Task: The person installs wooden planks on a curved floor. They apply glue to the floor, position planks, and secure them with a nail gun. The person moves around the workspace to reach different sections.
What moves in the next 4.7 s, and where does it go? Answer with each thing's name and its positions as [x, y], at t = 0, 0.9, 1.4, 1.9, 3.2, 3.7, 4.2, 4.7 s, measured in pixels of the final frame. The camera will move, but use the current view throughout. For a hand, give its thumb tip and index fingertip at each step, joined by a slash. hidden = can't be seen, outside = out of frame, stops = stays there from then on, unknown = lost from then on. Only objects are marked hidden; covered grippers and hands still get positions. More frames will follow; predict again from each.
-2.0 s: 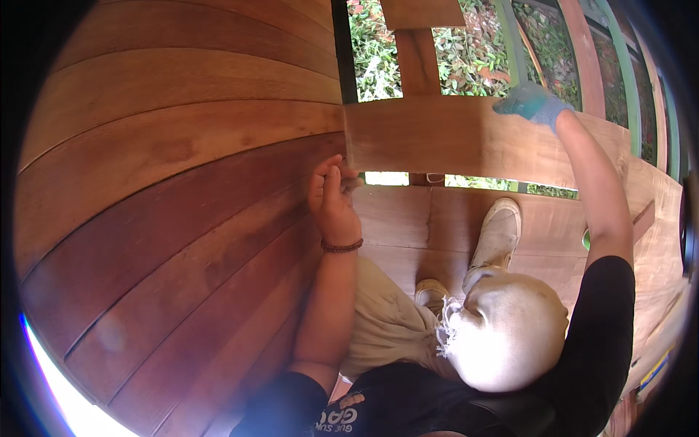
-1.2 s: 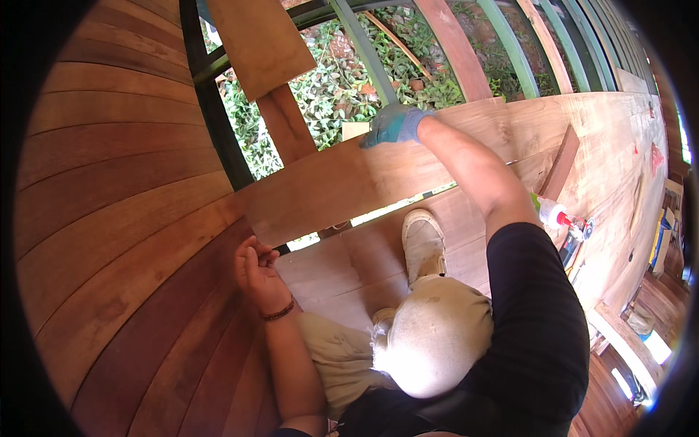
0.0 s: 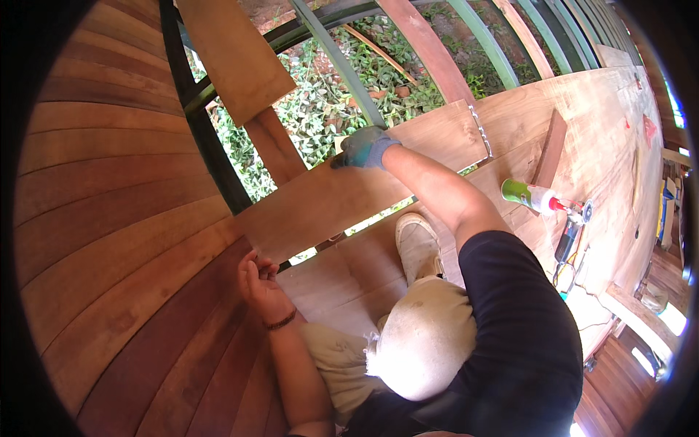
wide light-brown wooden floor plank: [356, 190] [359, 194] [366, 191] [375, 188] [367, 186] [359, 191] [374, 181] [385, 173]
left hand: [246, 264]/[251, 253] [259, 248]/[262, 242] [272, 207]/[252, 189] [290, 200]/[266, 194] [297, 204]/[269, 199] [299, 205]/[273, 203] [286, 210]/[262, 193] [351, 185]/[341, 165]
right hand: [334, 166]/[354, 154] [345, 160]/[354, 147] [352, 153]/[344, 138] [388, 149]/[398, 118] [401, 144]/[408, 118] [400, 142]/[408, 118] [417, 218]/[416, 195] [481, 207]/[478, 183]

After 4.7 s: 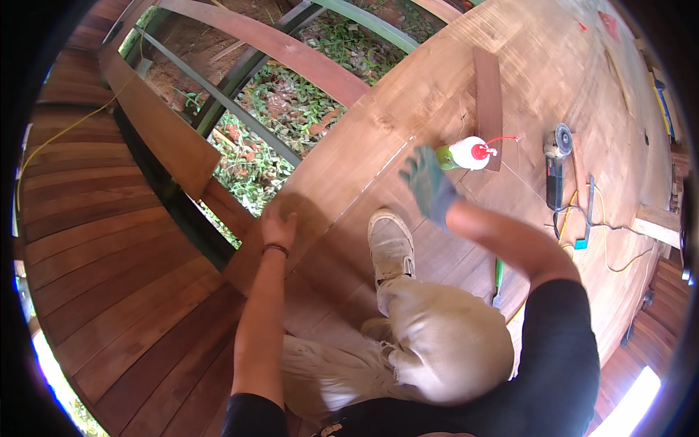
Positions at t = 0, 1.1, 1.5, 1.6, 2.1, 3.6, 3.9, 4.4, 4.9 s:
green and white glue bottle with red nozzle: [462, 154] [477, 89] [437, 60] [431, 56] [428, 59] [403, 62] [404, 63] [408, 69] [424, 80]
left hand: [294, 214]/[280, 200] [335, 149]/[316, 154] [336, 152]/[317, 158] stops
right hand: [421, 187]/[408, 165] [488, 100]/[486, 88] [448, 67]/[452, 57] [439, 66]/[445, 53] [440, 66]/[445, 55] [408, 66]/[412, 57] [407, 68]/[412, 59] [411, 72]/[417, 62] [427, 86]/[434, 74]

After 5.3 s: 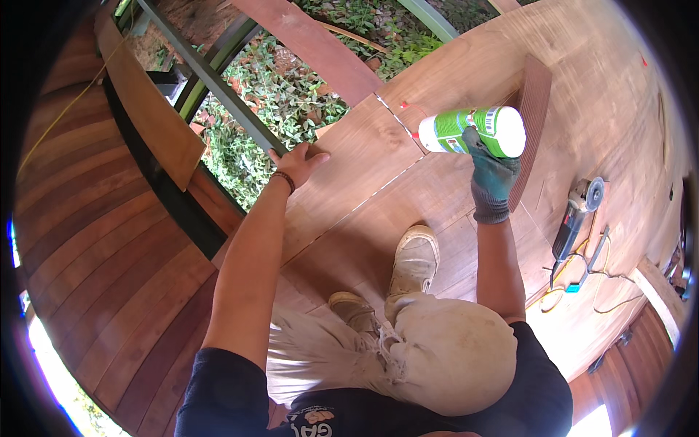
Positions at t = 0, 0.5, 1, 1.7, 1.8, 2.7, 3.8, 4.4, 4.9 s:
green and white glue bottle with red nozzle: [469, 131] [444, 92] [446, 90] [482, 142] [482, 144] [511, 163] [568, 267] [526, 292] [415, 337]
short reddish-brown grooved wood offcut: [531, 128] [531, 128] [531, 128] [531, 128] [531, 128] [531, 128] [531, 128] [522, 136] [320, 152]
left hand: [328, 155]/[311, 155] [328, 156]/[314, 157] [331, 155]/[313, 156] [328, 154]/[313, 154] [328, 154]/[314, 154] [331, 146]/[308, 153] [284, 192]/[267, 191] [280, 204]/[262, 192] [255, 234]/[226, 226]
right hand: [469, 132]/[484, 116] [441, 100]/[455, 83] [446, 97]/[456, 80] [482, 144]/[498, 128] [477, 150]/[497, 131] [529, 166]/[529, 155] [535, 242]/[539, 229] [516, 145]/[554, 150] [428, 153]/[440, 97]

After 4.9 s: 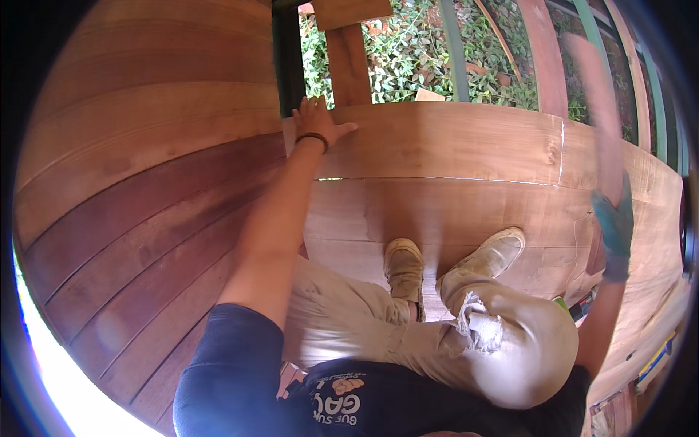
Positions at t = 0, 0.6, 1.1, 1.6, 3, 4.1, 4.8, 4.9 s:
wide light-brown wooden floor plank: [431, 140] [426, 133] [432, 136] [434, 140] [432, 138] [432, 138] [436, 143] [448, 139]
short reddish-brown grooved wood offcut: [607, 147] [442, 67] [457, 66] [584, 62] [478, 212] [458, 206] [460, 214] [460, 214]
left hand: [350, 128]/[321, 97] [332, 134]/[310, 101] [333, 136]/[311, 102] [332, 138]/[311, 106] [324, 117]/[301, 122] [381, 119]/[379, 104] [419, 123]/[389, 113] [424, 127]/[396, 111]
right hand: [602, 196]/[618, 172] [485, 78]/[480, 53] [493, 81]/[465, 34] [609, 95]/[610, 52] [488, 264]/[515, 224] [468, 207]/[477, 173] [487, 124]/[499, 92] [483, 123]/[495, 91]

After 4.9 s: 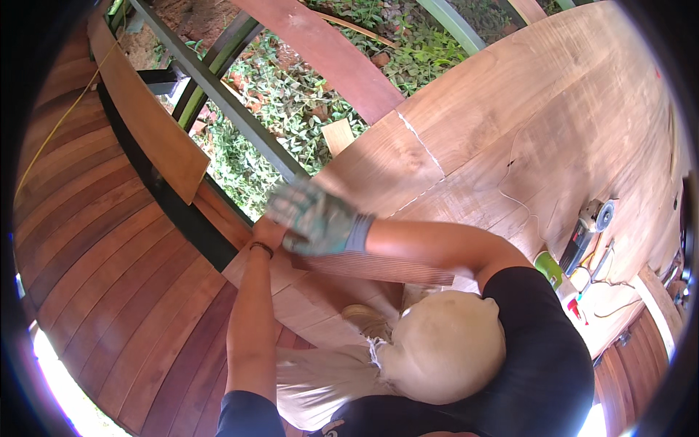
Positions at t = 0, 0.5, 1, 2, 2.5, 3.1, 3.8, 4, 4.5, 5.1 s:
wide light-brown wooden floor plank: [336, 194] [331, 205] [333, 209] [333, 209] [329, 216] [333, 216] [330, 202] stops
short reddish-brown grooved wood offcut: [374, 268] [374, 268] [374, 268] [374, 268] [374, 268] [374, 268] [374, 260] [377, 255] [436, 188] [439, 175]
left hand: [301, 216]/[281, 211] [299, 211]/[280, 216] [301, 210]/[281, 216] [297, 209]/[276, 211] [303, 208]/[286, 215] [304, 208]/[288, 214] [297, 206]/[282, 208] [297, 206]/[277, 204] [364, 175]/[334, 153] [363, 177]/[339, 154]
right hand: [317, 200]/[308, 160] [323, 200]/[313, 163] [338, 182]/[335, 145] [300, 185]/[324, 182] [301, 187]/[324, 177] [302, 186]/[299, 157] [384, 272]/[382, 241] [404, 271]/[406, 253] [470, 238]/[475, 216] [463, 221]/[468, 209]

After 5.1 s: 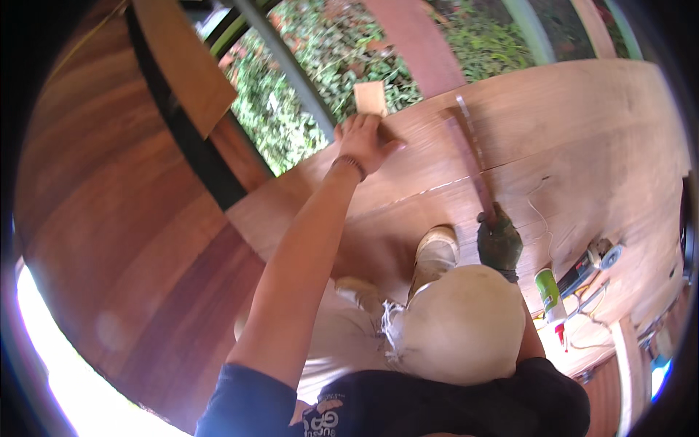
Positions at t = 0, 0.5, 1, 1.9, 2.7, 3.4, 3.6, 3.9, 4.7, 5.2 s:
short reddish-brown grooved wood offcut: [474, 166] [489, 151] [336, 123] [283, 136] [369, 141] [471, 240] [465, 239] [467, 216] [480, 248] [490, 229]
left hand: [400, 146]/[379, 117] [266, 196]/[249, 181] [343, 226]/[314, 207] [373, 218]/[344, 197] [350, 217]/[329, 196] [394, 138]/[364, 104] [399, 133]/[365, 101] [400, 134]/[366, 105] [402, 135]/[369, 105] [407, 138]/[372, 108]
right hand: [486, 218]/[494, 208] [495, 223]/[518, 195] [355, 126]/[343, 86] [255, 130]/[266, 103] [394, 174]/[417, 143] [475, 300]/[481, 298] [472, 290]/[484, 283] [483, 277]/[494, 266] [484, 307]/[494, 297] [493, 293]/[504, 284]

